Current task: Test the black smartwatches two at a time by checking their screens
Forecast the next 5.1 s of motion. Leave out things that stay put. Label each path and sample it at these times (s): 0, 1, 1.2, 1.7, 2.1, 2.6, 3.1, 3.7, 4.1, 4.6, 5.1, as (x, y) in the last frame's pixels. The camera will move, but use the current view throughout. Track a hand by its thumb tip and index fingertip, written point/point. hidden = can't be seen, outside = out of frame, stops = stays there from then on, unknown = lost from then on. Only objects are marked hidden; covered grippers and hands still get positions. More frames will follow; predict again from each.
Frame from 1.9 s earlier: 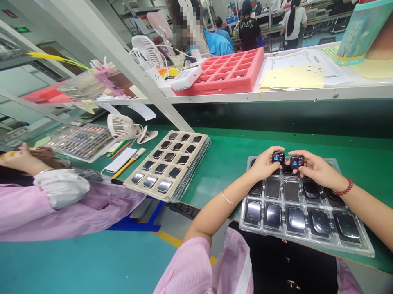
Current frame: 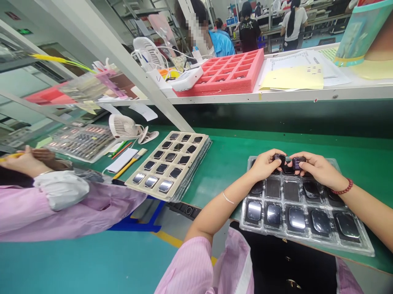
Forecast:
left hand: (281, 161)/(285, 156) (281, 163)/(285, 152) (282, 164)/(285, 151) (280, 163)/(285, 152) (278, 165)/(287, 152) (282, 163)/(285, 153) (282, 163)/(284, 151) (281, 153)/(285, 154) (283, 158)/(286, 150) (284, 165)/(287, 151) (287, 161)/(286, 156)

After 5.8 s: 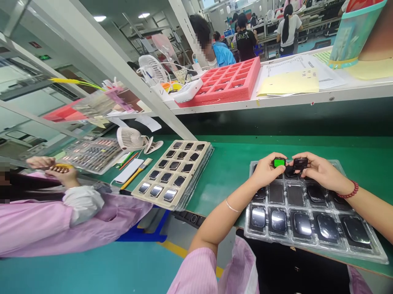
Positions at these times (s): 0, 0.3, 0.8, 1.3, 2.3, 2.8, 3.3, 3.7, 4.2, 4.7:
black smartwatch: (279, 163) (280, 160) (279, 161) (278, 154) (283, 159) (283, 162) stops
black smartwatch: (300, 163) (300, 162) (300, 162) (301, 154) (304, 162) (304, 163) stops
left hand: (285, 168)/(287, 159) (283, 167)/(286, 155) (283, 170)/(285, 154) (280, 155)/(284, 150) (285, 168)/(288, 153) (286, 169)/(289, 153) (285, 171)/(290, 158) (285, 171)/(290, 158) (288, 168)/(289, 161) (285, 169)/(289, 156)
right hand: (299, 170)/(293, 159) (298, 170)/(292, 158) (297, 169)/(292, 157) (306, 155)/(295, 152) (297, 169)/(296, 160) (297, 170)/(295, 161) (297, 171)/(294, 163) (296, 171)/(294, 164) (297, 169)/(293, 165) (298, 172)/(296, 165)

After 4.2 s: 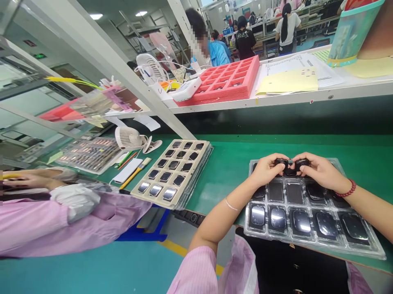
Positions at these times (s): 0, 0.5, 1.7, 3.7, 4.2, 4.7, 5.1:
black smartwatch: (281, 163) (282, 162) (289, 224) (278, 165) (279, 161) (279, 161) (282, 162)
black smartwatch: (302, 165) (304, 164) (328, 170) (347, 169) (301, 160) (299, 161) (297, 161)
left hand: (287, 167)/(288, 161) (283, 168)/(288, 155) (283, 237)/(318, 189) (279, 187)/(284, 151) (282, 168)/(285, 157) (285, 164)/(284, 150) (286, 165)/(284, 149)
right hand: (296, 168)/(292, 164) (297, 171)/(294, 164) (340, 166)/(314, 160) (349, 188)/(328, 154) (296, 163)/(291, 155) (295, 165)/(290, 153) (298, 163)/(291, 153)

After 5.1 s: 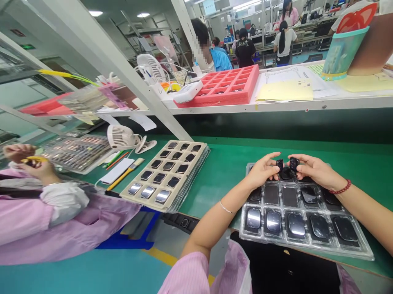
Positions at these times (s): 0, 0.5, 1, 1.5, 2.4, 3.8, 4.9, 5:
black smartwatch: (279, 165) (281, 165) (281, 166) (278, 164) hidden (271, 193) stops
black smartwatch: (294, 164) (292, 164) (292, 167) (293, 165) hidden (290, 193) stops
black smartwatch: (309, 195) (309, 195) (309, 195) (309, 195) (309, 195) (282, 158) stops
black smartwatch: (331, 199) (331, 199) (331, 199) (331, 199) (332, 198) (299, 152) (298, 163) (298, 161)
left hand: (283, 167)/(281, 153) (285, 170)/(282, 157) (285, 170)/(282, 158) (281, 169)/(282, 158) (301, 192)/(302, 189) (298, 155)/(289, 153) (286, 159)/(288, 152) (285, 162)/(287, 152)
right hand: (294, 166)/(288, 157) (293, 170)/(285, 161) (292, 170)/(285, 162) (291, 169)/(284, 158) (322, 188)/(327, 193) (294, 151)/(296, 151) (300, 164)/(292, 155) (300, 163)/(291, 154)

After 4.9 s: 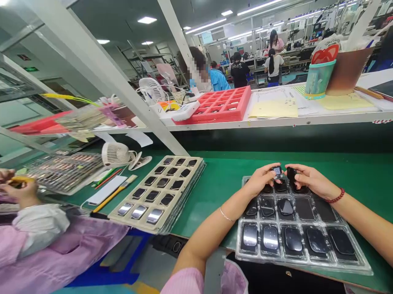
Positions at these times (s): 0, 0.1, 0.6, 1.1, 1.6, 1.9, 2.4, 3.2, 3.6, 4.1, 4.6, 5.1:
left hand: (279, 171)/(281, 163) (279, 173)/(280, 163) (279, 179)/(280, 169) (280, 177)/(280, 171) (279, 176)/(280, 173) (280, 176)/(280, 173) (281, 174)/(279, 173) (278, 175)/(280, 174) (275, 178)/(279, 172) (277, 180)/(279, 168) (279, 175)/(281, 169) (277, 181)/(280, 169)
right hand: (292, 175)/(285, 166) (292, 174)/(284, 165) (291, 177)/(285, 168) (292, 171)/(287, 172) (290, 176)/(286, 172) (290, 176)/(286, 173) (289, 175)/(287, 172) (290, 173)/(288, 176) (291, 175)/(286, 172) (289, 182)/(283, 170) stops

